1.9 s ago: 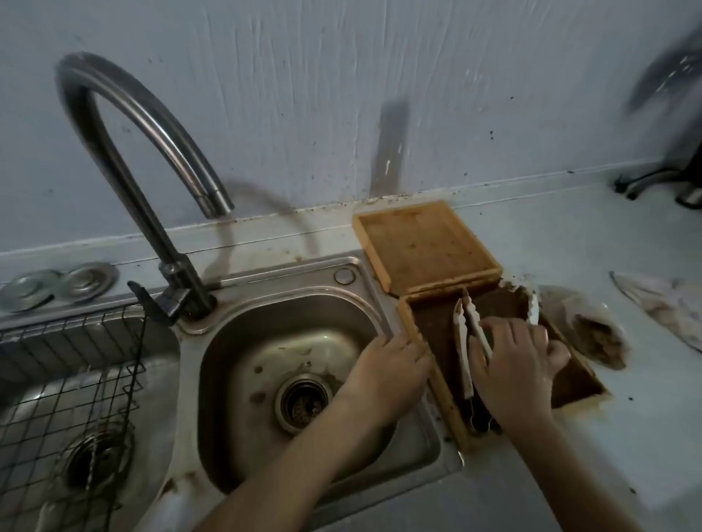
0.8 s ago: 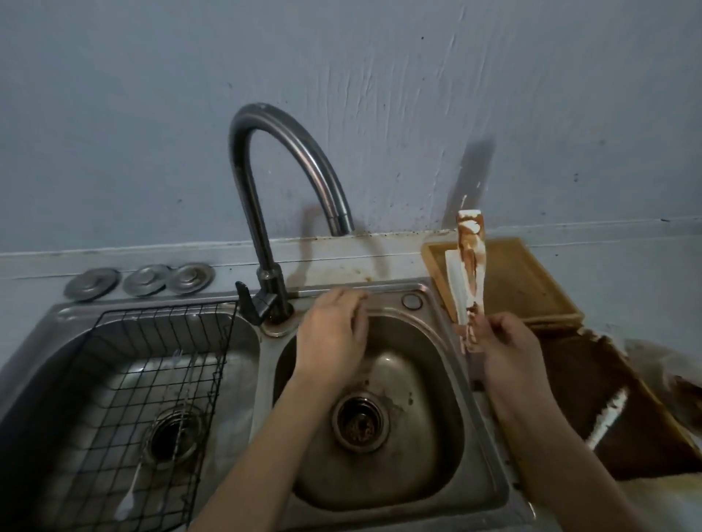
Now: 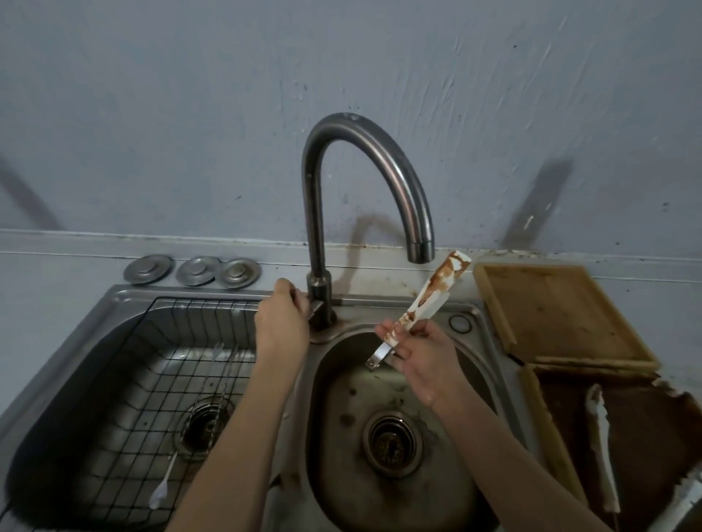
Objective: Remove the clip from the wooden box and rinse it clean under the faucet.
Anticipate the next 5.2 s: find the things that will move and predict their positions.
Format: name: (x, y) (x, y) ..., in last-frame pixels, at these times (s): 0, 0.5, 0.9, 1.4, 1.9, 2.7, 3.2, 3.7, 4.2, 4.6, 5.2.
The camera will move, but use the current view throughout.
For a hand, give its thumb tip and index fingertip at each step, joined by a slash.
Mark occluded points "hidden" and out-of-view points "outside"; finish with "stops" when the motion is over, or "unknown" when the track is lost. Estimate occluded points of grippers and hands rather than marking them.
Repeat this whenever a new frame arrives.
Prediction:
white plastic tongs with metal hinge: (420, 307) (428, 306) (428, 304) (434, 302) (437, 303) (411, 323) (410, 323) (410, 326) (424, 323) (432, 312) (425, 298)
left hand: (292, 291)/(293, 297) (293, 293)/(293, 298) (292, 294)/(293, 299) (290, 299)/(292, 305) (289, 300)/(291, 305) (382, 359)/(390, 367) (359, 374)/(374, 381) (357, 369)/(369, 378) (376, 365)/(386, 357) (394, 346)/(384, 354) (396, 359)/(403, 348)
right hand: (393, 329)/(397, 327) (399, 326)/(404, 325) (398, 323)/(402, 321) (404, 320)/(405, 315) (406, 320)/(409, 316) (385, 350)/(388, 331) (379, 347)/(377, 341) (379, 353)/(373, 343) (393, 332)/(385, 330) (406, 320)/(392, 307) (408, 313)/(392, 305)

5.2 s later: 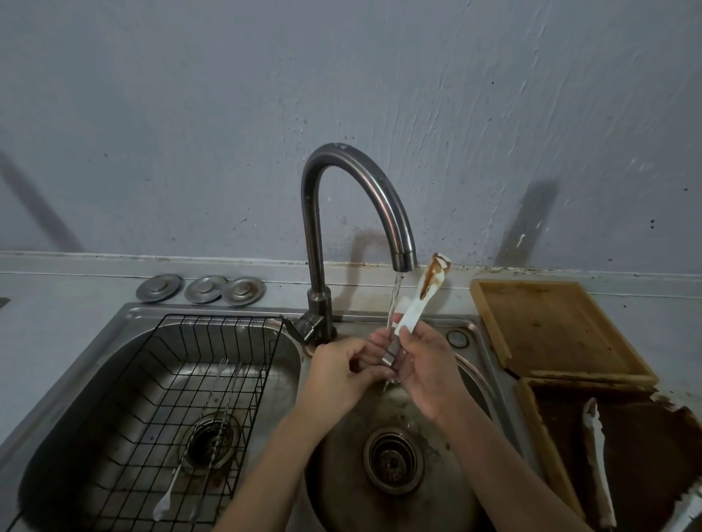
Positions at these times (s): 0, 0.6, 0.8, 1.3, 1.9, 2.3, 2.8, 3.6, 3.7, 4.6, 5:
white plastic tongs with metal hinge: (415, 312) (400, 325) (384, 338) (384, 372) (396, 387) (400, 390) (405, 393) (422, 408) (421, 397) (434, 369) (414, 369)
left hand: (388, 370)/(394, 359) (389, 352)/(395, 346) (402, 353)/(408, 353) (399, 379)/(406, 379) (377, 365)/(395, 382) (380, 359)/(405, 390) (381, 358)/(412, 394) (373, 382)/(384, 389) (371, 375)/(385, 377) (369, 360)/(376, 347) (375, 357)/(366, 336)
right hand: (399, 326)/(384, 318) (416, 332)/(418, 368) (399, 347)/(396, 374) (402, 373)/(408, 403) (417, 385)/(430, 419) (424, 392)/(436, 426) (431, 396)/(443, 428) (448, 407)/(466, 441) (449, 402)/(450, 417) (461, 367)/(467, 370) (437, 376)/(441, 379)

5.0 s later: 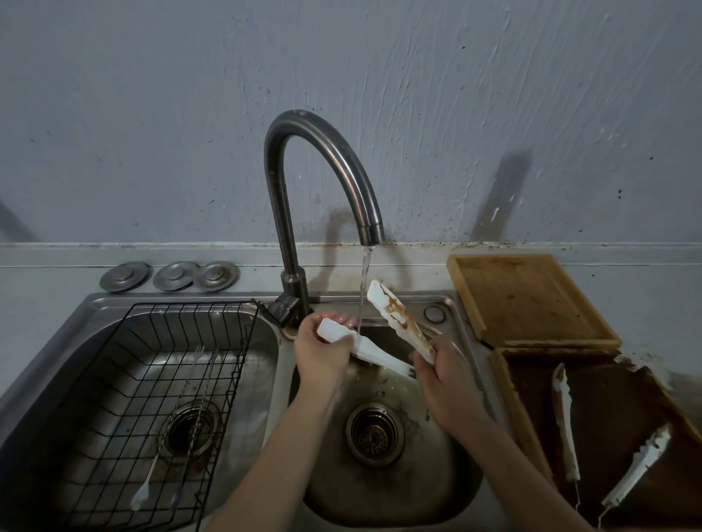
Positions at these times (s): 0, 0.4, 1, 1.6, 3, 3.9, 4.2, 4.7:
white plastic tongs with metal hinge: (389, 346) (386, 353) (374, 349) (348, 332) (398, 376) (349, 337) (345, 336) (354, 342)
left hand: (350, 335)/(341, 315) (377, 345)/(377, 330) (333, 324)/(350, 322) (365, 343)/(373, 337) (361, 350)/(358, 337) (302, 362)/(308, 353) (298, 361)/(304, 348) (300, 338)/(305, 321)
right hand: (412, 351)/(416, 353) (410, 346)/(406, 355) (391, 366)/(387, 374) (364, 336)/(371, 364) (424, 363)/(442, 397) (383, 286)/(368, 310) (379, 284)/(366, 304) (364, 353)/(376, 323)

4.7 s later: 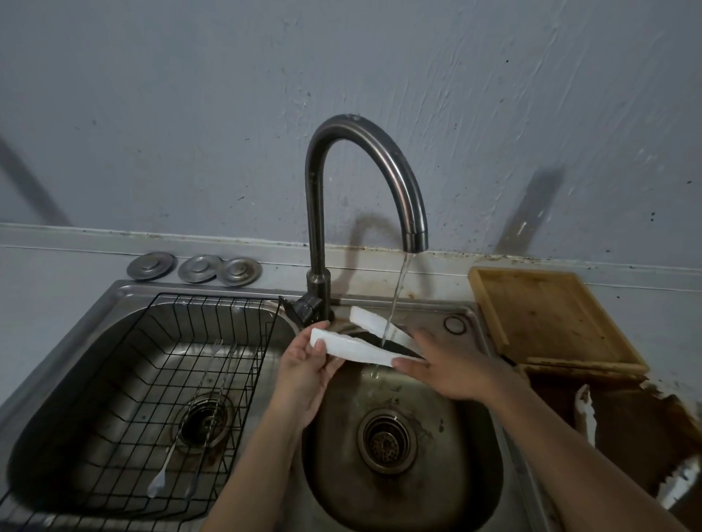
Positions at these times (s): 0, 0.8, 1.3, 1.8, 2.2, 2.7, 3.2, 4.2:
white plastic tongs with metal hinge: (378, 348) (403, 347) (398, 356) (383, 342) (396, 344) (382, 343) (401, 371) (390, 413)
metal faucet lever handle: (293, 310) (293, 310) (293, 310) (293, 310) (293, 310) (293, 310) (297, 307) (297, 295)
left hand: (325, 339)/(331, 323) (396, 328)/(394, 330) (346, 327)/(356, 330) (381, 363)/(403, 374) (383, 380)/(400, 391) (323, 313)/(338, 339) (304, 306)/(290, 306) (298, 320)/(290, 305)
right hand: (390, 359)/(400, 329) (412, 362)/(416, 341) (407, 366)/(401, 332) (365, 294)/(361, 285) (383, 274)/(389, 278) (377, 350)/(383, 329) (405, 349)/(387, 384) (385, 405)/(402, 410)

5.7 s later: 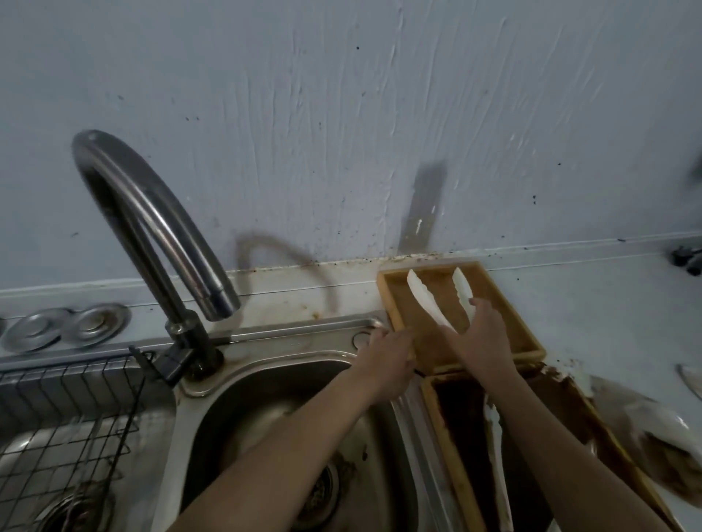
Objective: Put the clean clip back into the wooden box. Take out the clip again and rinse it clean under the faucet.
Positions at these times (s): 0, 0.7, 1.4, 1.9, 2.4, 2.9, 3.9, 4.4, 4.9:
white plastic tongs with metal hinge: (510, 488) (510, 488) (544, 507) (539, 450) (328, 376) (276, 366) (268, 375) (271, 375) (283, 372)
metal faucet lever handle: (150, 364) (150, 364) (150, 364) (150, 364) (150, 364) (149, 358) (137, 378) (133, 380) (133, 385)
left hand: (410, 360)/(416, 339) (406, 381)/(423, 356) (424, 470)/(469, 460) (416, 435)/(449, 414) (189, 378)/(177, 335) (156, 349)/(155, 365) (146, 359)/(152, 372) (150, 365)/(155, 367) (257, 420)/(265, 439)
right hand: (439, 325)/(470, 296) (479, 326)/(490, 304) (483, 471)/(503, 507) (497, 444)/(502, 468) (324, 397)/(317, 389) (272, 377)/(271, 367) (264, 385)/(264, 375) (269, 387)/(266, 377) (276, 379)/(273, 374)

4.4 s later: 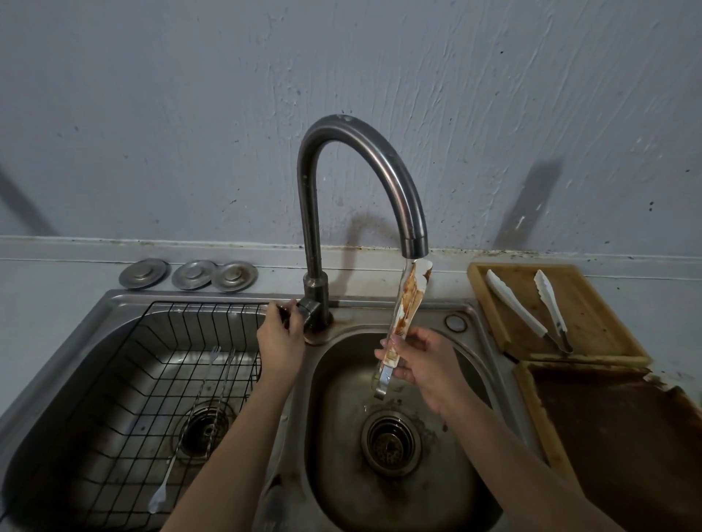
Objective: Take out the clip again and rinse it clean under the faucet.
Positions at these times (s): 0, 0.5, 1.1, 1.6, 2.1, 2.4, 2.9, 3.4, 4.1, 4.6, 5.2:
white plastic tongs with metal hinge: (401, 325) (408, 325) (422, 323) (407, 324) (397, 339) (394, 347) (392, 349) (397, 351) (385, 367) (401, 381) (409, 390)
left hand: (294, 307)/(296, 310) (375, 365)/(384, 380) (381, 374)/(386, 382) (370, 372)/(370, 389) (359, 386)/(357, 401) (358, 393)/(354, 406) (350, 397)/(347, 408) (371, 416)/(365, 425) (382, 368)/(387, 365) (394, 370)/(402, 381) (350, 354)/(404, 389)
right hand: (391, 338)/(387, 330) (393, 334)/(390, 330) (381, 356)/(403, 326) (381, 351)/(379, 344) (380, 355)/(373, 349) (384, 353)/(381, 347) (379, 363)/(381, 349) (389, 349)/(387, 341) (382, 368)/(369, 378) (402, 377)/(392, 392) (415, 388)/(390, 378)

